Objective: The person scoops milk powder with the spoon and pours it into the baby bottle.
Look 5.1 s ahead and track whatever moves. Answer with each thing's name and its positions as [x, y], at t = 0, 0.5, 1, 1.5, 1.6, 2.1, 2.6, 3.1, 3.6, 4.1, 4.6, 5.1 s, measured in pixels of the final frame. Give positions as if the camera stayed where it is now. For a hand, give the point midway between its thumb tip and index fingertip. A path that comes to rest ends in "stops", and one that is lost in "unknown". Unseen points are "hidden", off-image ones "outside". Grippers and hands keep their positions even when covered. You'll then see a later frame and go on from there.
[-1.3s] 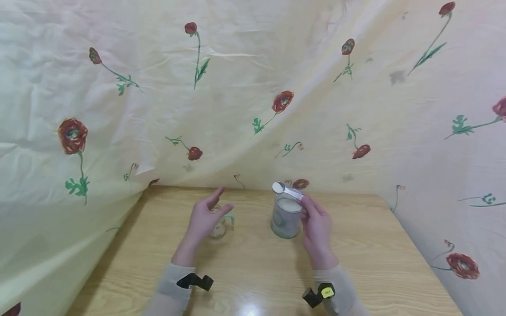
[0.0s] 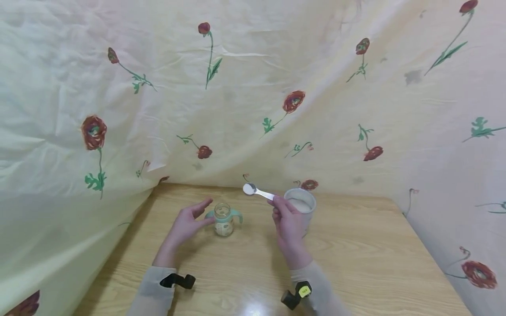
metal measuring spoon: [259, 192] [248, 192] [236, 198] [235, 202] [235, 202] [231, 207] stops
left hand: [222, 208] [224, 210] [227, 212] [230, 212] stops
right hand: [282, 197] [271, 197] [258, 199] [254, 201] [253, 202] [246, 207] [243, 211] stops

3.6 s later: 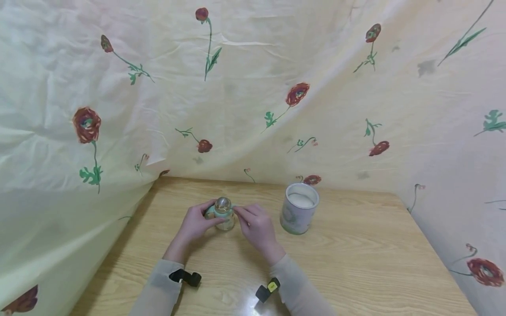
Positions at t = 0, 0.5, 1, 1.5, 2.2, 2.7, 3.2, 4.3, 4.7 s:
metal measuring spoon: [229, 206] [229, 206] [230, 207] [230, 206] [230, 206] [230, 207] [231, 205] [282, 187] [300, 180]
left hand: [232, 209] [231, 209] [231, 209] [231, 209] [232, 209] [232, 209] [231, 209] [239, 191] [255, 190]
right hand: [243, 211] [243, 210] [242, 211] [243, 210] [243, 211] [242, 212] [246, 206] [305, 190] [324, 183]

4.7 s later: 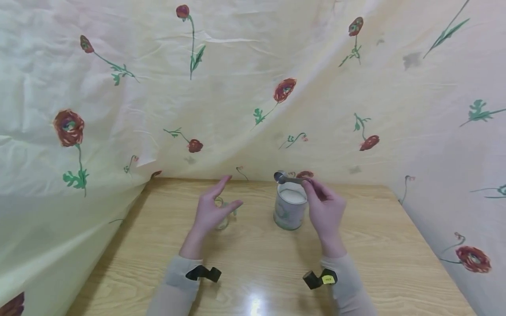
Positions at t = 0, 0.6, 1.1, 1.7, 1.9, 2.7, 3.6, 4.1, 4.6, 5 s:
metal measuring spoon: [289, 179] [298, 191] [298, 189] [292, 191] [290, 193] [287, 195] [300, 197] stops
left hand: [245, 189] [282, 195] [292, 195] [295, 195] [294, 194] [293, 195] [297, 194] stops
right hand: [313, 181] [315, 188] [311, 191] [302, 194] [298, 195] [294, 195] [319, 197] stops

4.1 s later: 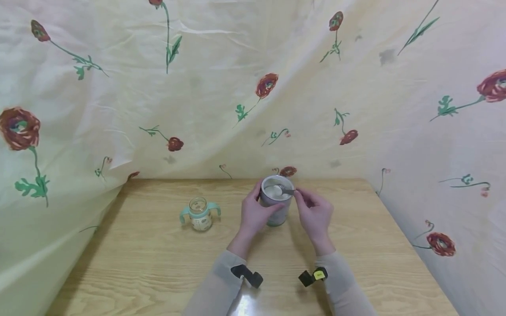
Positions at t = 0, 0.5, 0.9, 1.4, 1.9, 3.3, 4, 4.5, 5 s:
metal measuring spoon: [285, 191] [285, 190] [286, 191] [284, 192] [285, 192] [287, 191] [288, 187] [284, 184] [275, 184]

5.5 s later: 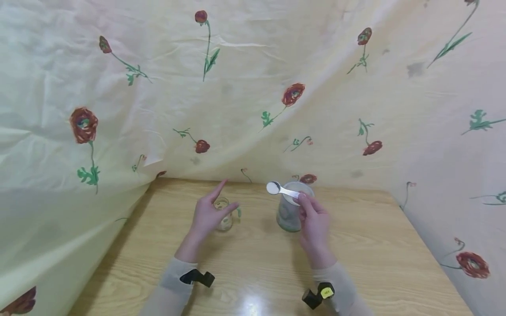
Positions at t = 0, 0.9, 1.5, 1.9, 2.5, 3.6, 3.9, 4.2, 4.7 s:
metal measuring spoon: [283, 190] [243, 191] [234, 196] [235, 196] [232, 200] [230, 207] stops
left hand: [241, 192] [226, 201] [227, 205] [230, 208] stops
right hand: [307, 195] [267, 193] [256, 196] [257, 196] [253, 199] [243, 208] stops

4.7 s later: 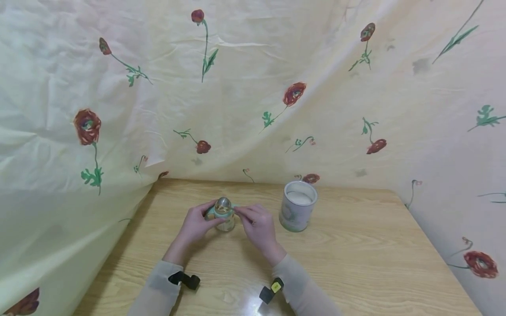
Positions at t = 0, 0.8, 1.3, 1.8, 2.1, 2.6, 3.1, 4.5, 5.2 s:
metal measuring spoon: [230, 206] [230, 208] [230, 208] [232, 205] [232, 204] [237, 199] [263, 194] [308, 195] [302, 195]
right hand: [243, 211] [242, 213] [243, 212] [246, 208] [248, 206] [256, 198] [285, 195] [325, 195] [314, 196]

